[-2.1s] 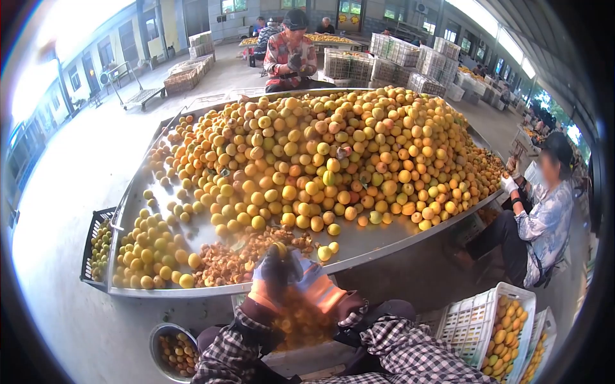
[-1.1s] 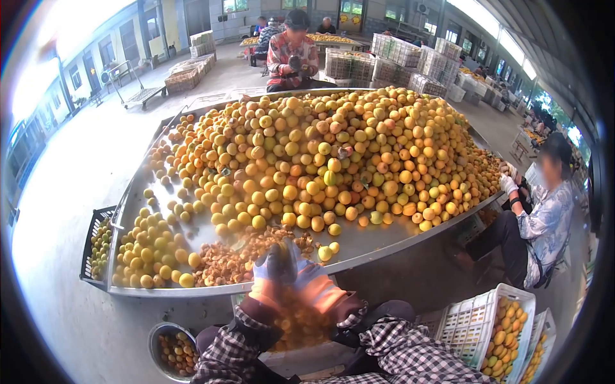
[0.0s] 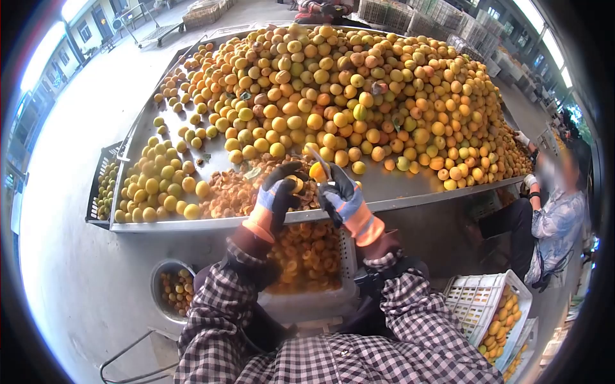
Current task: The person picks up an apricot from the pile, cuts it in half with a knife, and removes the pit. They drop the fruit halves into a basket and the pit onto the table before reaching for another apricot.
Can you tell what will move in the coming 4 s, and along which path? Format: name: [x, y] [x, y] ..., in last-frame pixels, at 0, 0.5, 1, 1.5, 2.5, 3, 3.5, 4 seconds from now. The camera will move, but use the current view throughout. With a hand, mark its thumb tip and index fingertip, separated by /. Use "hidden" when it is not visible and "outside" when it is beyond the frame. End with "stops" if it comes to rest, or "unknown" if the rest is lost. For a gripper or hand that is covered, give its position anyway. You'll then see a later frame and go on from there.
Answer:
curved knife with red handle: [325, 168] [394, 149] [383, 149] [371, 148] [377, 136] [347, 178] [331, 171] [339, 158]
yellow apricot: [295, 183] [323, 199] [325, 205] hidden hidden hidden hidden hidden
yellow-green apricot: [349, 191] [349, 191] [349, 191] [349, 191] [349, 191] [343, 192] [318, 183] [306, 185]
small yellow-green apricot: [360, 187] [360, 187] [360, 187] [360, 187] [360, 187] [352, 186] [329, 176] [330, 176]
left hand: [293, 183]/[302, 169] [326, 204]/[332, 187] [334, 213]/[336, 198] [328, 211]/[328, 192] [303, 190]/[298, 171] [328, 224]/[337, 213] [323, 190]/[319, 174] [304, 178]/[309, 183]
right hand: [321, 192]/[317, 170] [380, 153]/[366, 144] [364, 159]/[351, 146] [359, 149]/[349, 148] [366, 140]/[365, 139] [344, 198]/[351, 176] [318, 194]/[327, 168] [323, 181]/[326, 167]

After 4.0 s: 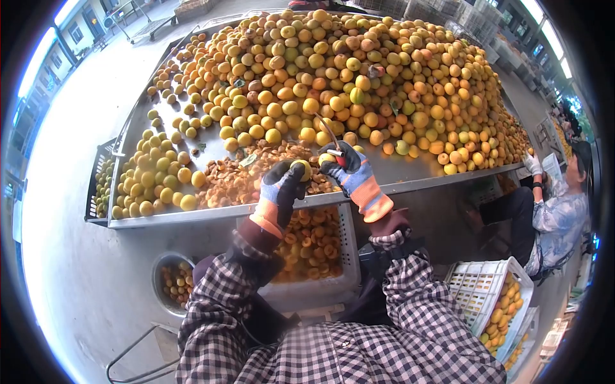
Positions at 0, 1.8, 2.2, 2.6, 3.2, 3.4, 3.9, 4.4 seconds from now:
curved knife with red handle: [335, 142] [353, 139] [318, 155] [320, 154] [303, 173] [302, 173] [302, 175] [300, 168]
greenish yellow apricot: [358, 150] [341, 146] [301, 170] [288, 162] [286, 166] [286, 167] [290, 169] [289, 164]
left hand: [299, 163]/[305, 168] [238, 159]/[249, 146] [306, 180]/[303, 162] [294, 172]/[290, 154] [295, 173]/[296, 157] [296, 175]/[295, 156] [298, 178]/[297, 159] [293, 172]/[294, 153]
right hand: [320, 166]/[323, 152] [338, 151]/[345, 143] [305, 172]/[308, 165] [314, 165]/[316, 161] [308, 186]/[305, 179] [307, 187]/[305, 179] [303, 194]/[298, 178] [297, 187]/[295, 173]

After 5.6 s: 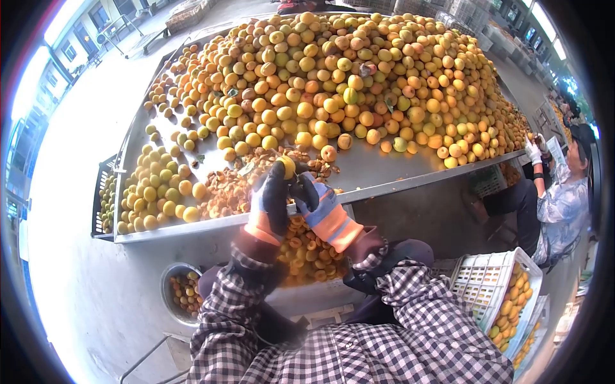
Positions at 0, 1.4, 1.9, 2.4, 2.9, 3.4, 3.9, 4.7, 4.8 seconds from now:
curved knife with red handle: [296, 176] [302, 170] [314, 162] [318, 149] [383, 142] [371, 139] [373, 140] [368, 129] [366, 131]
greenish yellow apricot: [285, 167] [296, 172] [297, 204] [297, 185] [320, 196] [321, 195] [321, 191] [314, 188] [313, 190]
left hand: [277, 164]/[298, 167] [290, 182]/[296, 173] [301, 197]/[307, 185] [296, 187]/[297, 176] [328, 205]/[327, 189] [328, 205]/[327, 185] [325, 199]/[323, 182] [324, 195]/[317, 178] [324, 195]/[317, 178]
right hand: [296, 194]/[295, 178] [300, 189]/[296, 164] [320, 177]/[305, 163] [314, 174]/[306, 155] [359, 148]/[350, 133] [345, 150]/[340, 138] [362, 134]/[352, 135] [354, 130]/[343, 128] [352, 131]/[341, 129]

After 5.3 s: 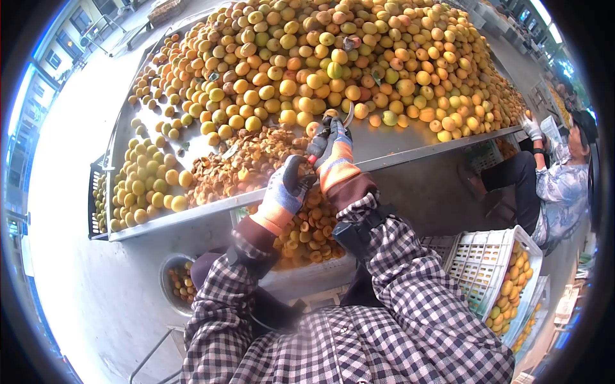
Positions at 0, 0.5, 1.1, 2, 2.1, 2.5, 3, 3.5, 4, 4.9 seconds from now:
curved knife with red handle: [346, 121] [347, 123] [301, 120] [343, 105] [344, 111] [313, 118] [291, 141] [286, 138] [281, 146] [297, 157]
greenish yellow apricot: [304, 170] [303, 164] [270, 154] [262, 151] [262, 153] [309, 211] hidden hidden hidden hidden
orange apricot: [312, 129] [312, 129] [312, 129] [312, 129] [312, 129] [312, 129] [268, 151] [246, 139] [253, 144] [289, 140]
left hand: [311, 179]/[306, 161] [309, 173]/[305, 153] [256, 135]/[276, 141] [264, 147]/[268, 142] [269, 152]/[271, 146] [303, 187]/[306, 176] [274, 156]/[273, 136] [253, 145]/[253, 126] [261, 152]/[259, 129] [278, 140]/[293, 136]
right hand: [336, 115]/[327, 124] [335, 115]/[329, 120] [288, 137]/[289, 131] [334, 121]/[339, 116] [335, 122]/[343, 113] [311, 133]/[319, 119] [280, 154]/[285, 138] [291, 161]/[286, 146] [290, 167]/[286, 149] [300, 167]/[298, 152]

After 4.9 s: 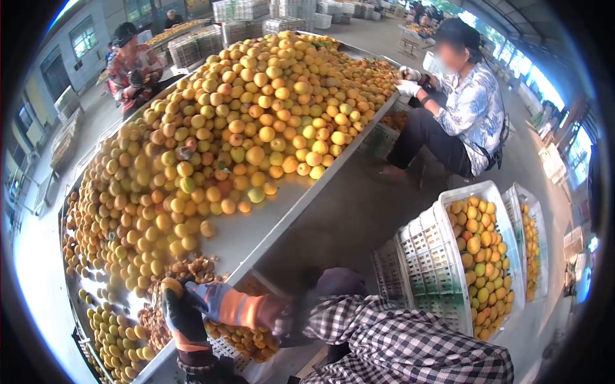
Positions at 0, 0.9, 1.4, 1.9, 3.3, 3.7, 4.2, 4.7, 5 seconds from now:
curved knife with red handle: [189, 293] [208, 276] hidden hidden [181, 260] [184, 251] [186, 238] [185, 234] [200, 235]
orange apricot: [172, 287] [193, 270] [190, 270] [176, 277] [172, 302] [173, 303] [201, 305] [199, 306] [201, 299]
left hand: [165, 292]/[176, 279] [199, 275]/[195, 260] [192, 272]/[193, 258] [174, 279]/[193, 280] [171, 302]/[171, 279] [183, 303]/[176, 284] [214, 305]/[208, 288] [215, 305]/[205, 290] [211, 302]/[200, 287]
right hand: [196, 300]/[188, 288] [217, 290]/[211, 278] [214, 290]/[209, 274] [201, 296]/[201, 282] [187, 281]/[175, 265] [187, 274]/[178, 268] [175, 252]/[169, 249] [179, 243]/[173, 250] [188, 237]/[185, 247]

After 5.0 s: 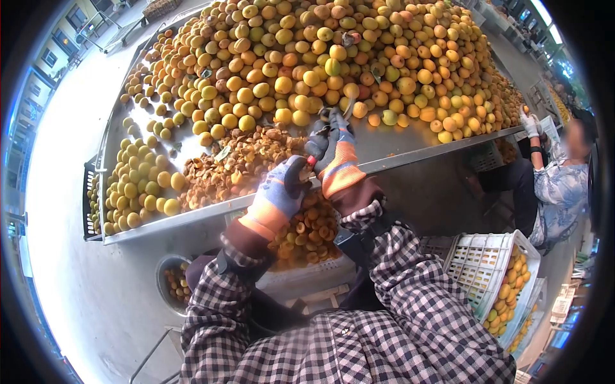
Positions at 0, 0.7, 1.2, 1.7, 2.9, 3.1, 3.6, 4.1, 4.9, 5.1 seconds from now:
curved knife with red handle: [346, 113] [355, 88] [331, 97] [280, 147] [283, 152] [283, 155] [281, 158] [284, 157] [285, 155] [287, 152]
orange apricot: [305, 175] [270, 158] hidden hidden hidden hidden hidden hidden hidden hidden
golden apricot: [328, 117] [328, 117] [322, 114] [266, 154] [261, 150] [261, 152] [266, 155] [273, 150] [271, 147] [275, 144]
left hand: [307, 184]/[308, 162] [277, 163]/[279, 151] [283, 174]/[287, 159] [271, 158]/[264, 139] [263, 158]/[267, 134] [264, 158]/[269, 135] [270, 158]/[275, 139] [261, 150]/[281, 143] [266, 145]/[287, 145] [267, 141]/[293, 146]
right hand: [331, 108]/[320, 115] [337, 99]/[342, 97] [319, 125]/[326, 107] [271, 163]/[267, 138] [296, 176]/[290, 154] [298, 177]/[290, 158] [286, 182]/[282, 166] [284, 180]/[283, 156] [277, 177]/[278, 161] [279, 171]/[281, 157]

